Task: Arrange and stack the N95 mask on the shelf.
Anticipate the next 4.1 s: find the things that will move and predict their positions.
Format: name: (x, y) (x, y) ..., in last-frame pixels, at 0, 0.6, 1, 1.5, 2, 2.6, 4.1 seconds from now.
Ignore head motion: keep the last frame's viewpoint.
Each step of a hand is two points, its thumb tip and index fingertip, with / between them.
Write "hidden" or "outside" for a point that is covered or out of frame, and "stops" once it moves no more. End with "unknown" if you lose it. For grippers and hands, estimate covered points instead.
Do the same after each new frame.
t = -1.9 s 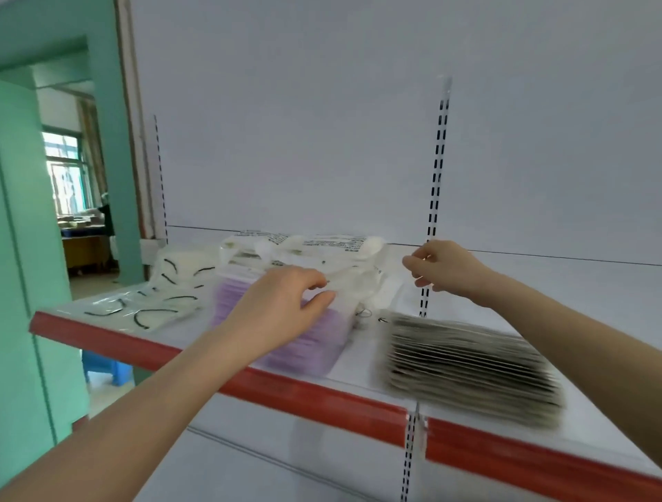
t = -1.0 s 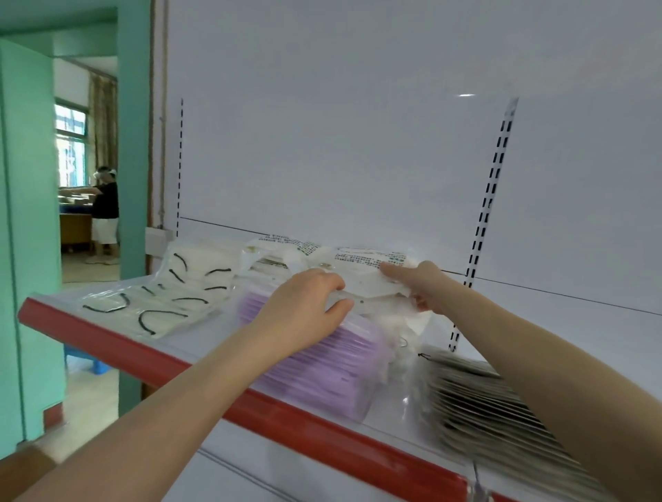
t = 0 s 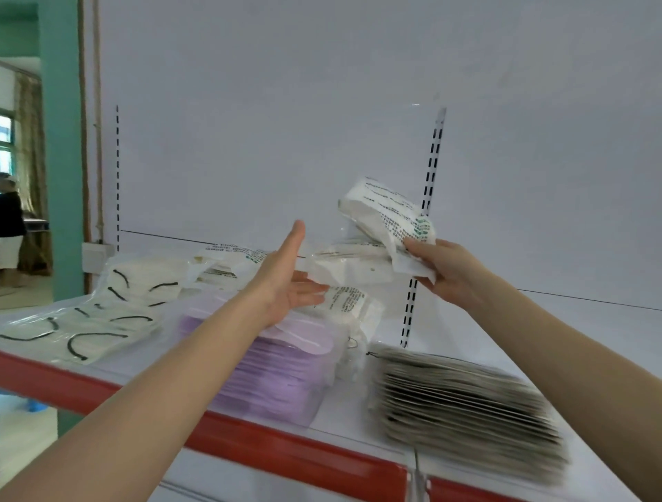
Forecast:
white and green N95 mask pack: (388, 221) (407, 263) (490, 276) outside hidden outside outside
white and green N95 mask pack: (352, 261) (376, 276) (432, 283) outside outside outside outside
left hand: (306, 221)/(308, 252) (372, 249)/(348, 252) (437, 261)/(398, 255) outside/(645, 301) outside outside outside
right hand: (401, 244)/(402, 244) (422, 258)/(413, 263) (501, 260)/(494, 263) outside outside outside outside

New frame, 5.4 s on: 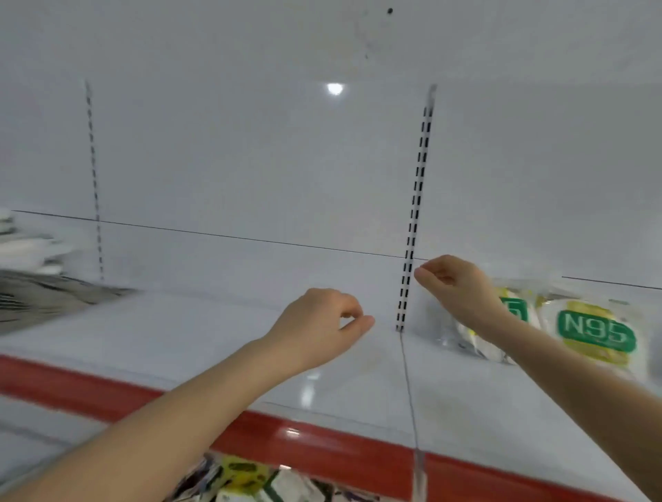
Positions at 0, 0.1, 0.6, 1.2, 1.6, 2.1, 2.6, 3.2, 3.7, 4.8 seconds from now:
white and green N95 mask pack: (28, 247) (28, 247) (28, 247) (28, 247) (28, 247) (22, 245) (22, 236) (48, 200) (40, 188) (28, 171)
white and green N95 mask pack: hidden hidden hidden hidden (8, 268) hidden hidden (3, 218) outside outside
left hand: (372, 314)/(364, 317) (289, 315)/(286, 320) outside outside outside/(9, 230) outside/(9, 238) outside/(3, 227) outside/(5, 211) outside/(10, 207) outside/(28, 166)
right hand: (415, 269)/(416, 274) (337, 275)/(340, 281) (27, 253)/(45, 269) (11, 212)/(49, 229) (17, 221)/(68, 241) (0, 234)/(34, 261) (27, 231)/(26, 242) (44, 194)/(45, 203) (34, 181)/(39, 186) (11, 153)/(58, 165)

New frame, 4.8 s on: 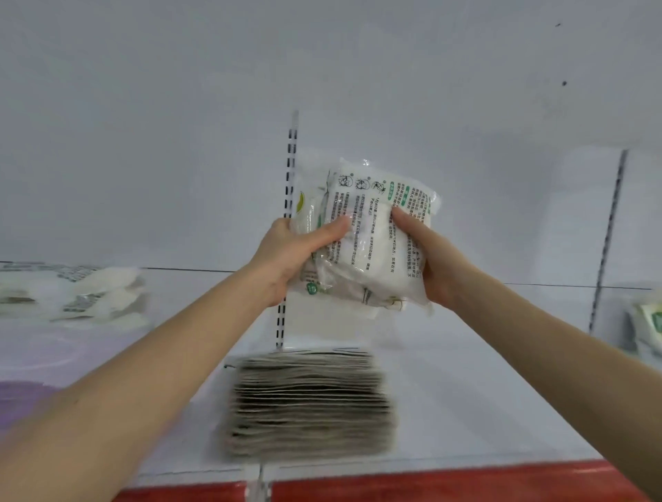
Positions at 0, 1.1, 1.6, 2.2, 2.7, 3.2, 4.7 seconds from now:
white and green N95 mask pack: (374, 233) outside outside outside outside outside outside
white and green N95 mask pack: (336, 264) outside outside outside stops
left hand: (359, 217)/(320, 221) outside (661, 293)/(657, 302) outside/(660, 295) outside outside outside/(638, 326)
right hand: (387, 215)/(373, 221) outside outside outside outside outside outside

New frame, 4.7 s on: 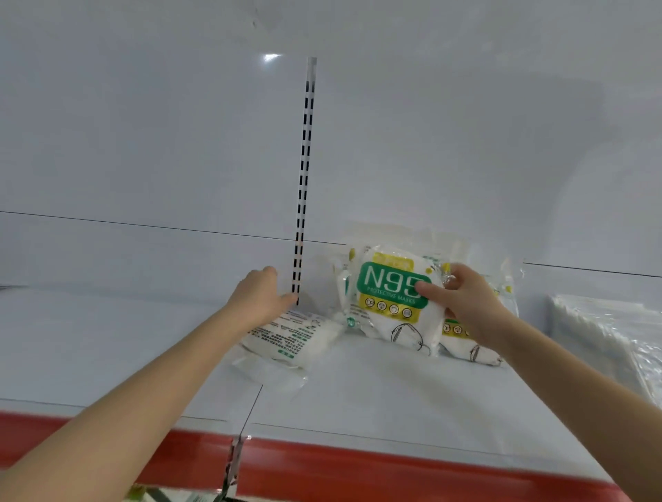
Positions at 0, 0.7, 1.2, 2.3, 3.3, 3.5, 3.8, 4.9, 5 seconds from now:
white and green N95 mask pack: (395, 293) (373, 306) (380, 318) (380, 318) hidden hidden hidden hidden hidden
white and green N95 mask pack: (284, 342) (261, 348) (303, 284) (376, 235) (389, 307) (388, 313) (380, 314) (291, 332) (291, 332)
left hand: (298, 295)/(278, 284) (264, 327)/(241, 304) (296, 263)/(274, 232) (343, 255)/(347, 251) (375, 303)/(361, 292) (374, 304)/(358, 298) (356, 310)/(344, 304) outside outside
right hand: (414, 285)/(424, 277) (384, 300)/(409, 296) (362, 251)/(357, 258) (436, 256)/(410, 279) (426, 300)/(442, 292) (419, 321)/(428, 317) (410, 316)/(421, 307) (80, 338)/(102, 328) outside

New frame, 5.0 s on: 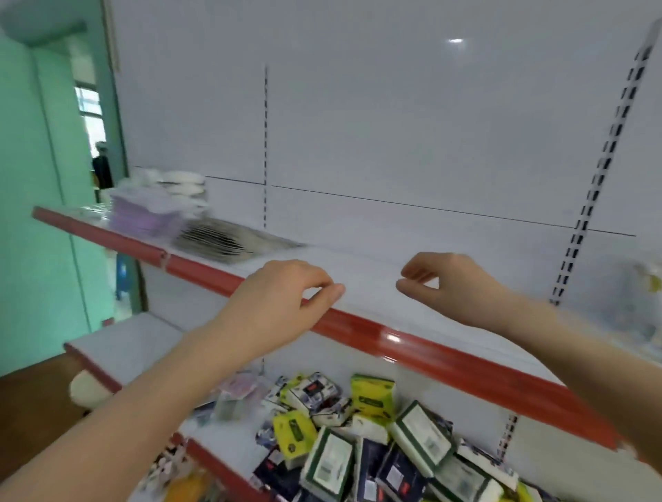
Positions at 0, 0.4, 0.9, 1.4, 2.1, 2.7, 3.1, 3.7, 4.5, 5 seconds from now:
white and green N95 mask pack: (174, 177) (174, 177) (174, 177) (174, 177) (170, 179) (169, 177) (171, 183) (167, 170) (151, 131) (153, 128)
white and green N95 mask pack: hidden hidden hidden hidden (158, 187) (157, 186) (160, 193) (154, 180) (134, 154) (132, 156)
stack of N95 mask packs: (181, 195) (181, 195) (181, 195) (181, 195) (181, 195) (181, 195) (164, 210) (161, 196) (145, 167) (142, 170)
left hand: (348, 284)/(338, 294) (145, 230)/(166, 249) (124, 173)/(135, 183) (131, 158)/(136, 159) (160, 171)/(170, 185) (159, 170)/(166, 180) (154, 175)/(169, 194) (156, 164)/(161, 175) (132, 131)/(136, 126) (134, 130)/(138, 123)
right hand: (395, 280)/(399, 275) (216, 227)/(230, 230) (168, 165)/(181, 169) (158, 161)/(173, 166) (170, 172)/(178, 186) (175, 174)/(178, 184) (166, 178)/(192, 200) (178, 174)/(174, 183) (156, 140)/(175, 141) (158, 140)/(176, 138)

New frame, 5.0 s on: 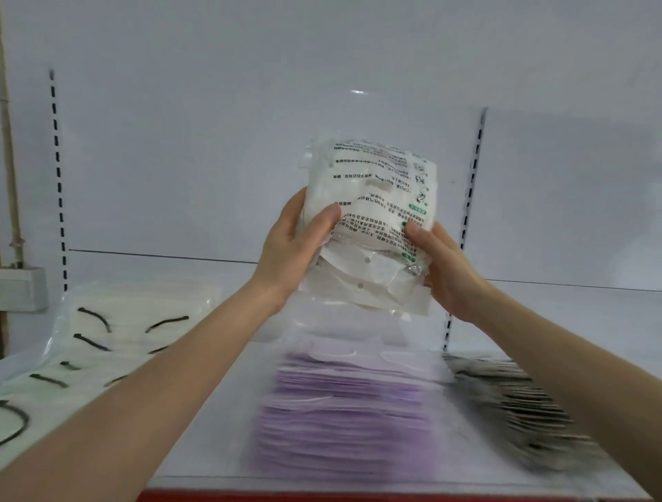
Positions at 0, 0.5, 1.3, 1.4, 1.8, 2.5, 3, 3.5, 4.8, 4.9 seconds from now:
white and green N95 mask pack: (372, 202) outside outside outside outside outside outside outside outside outside
white and green N95 mask pack: (367, 274) outside outside outside outside outside outside outside outside outside
stack of N95 mask packs: (362, 298) outside outside outside outside outside outside stops
left hand: (334, 204)/(333, 187) outside outside outside outside outside outside outside outside outside
right hand: (406, 229)/(395, 218) outside outside outside outside outside outside outside outside outside

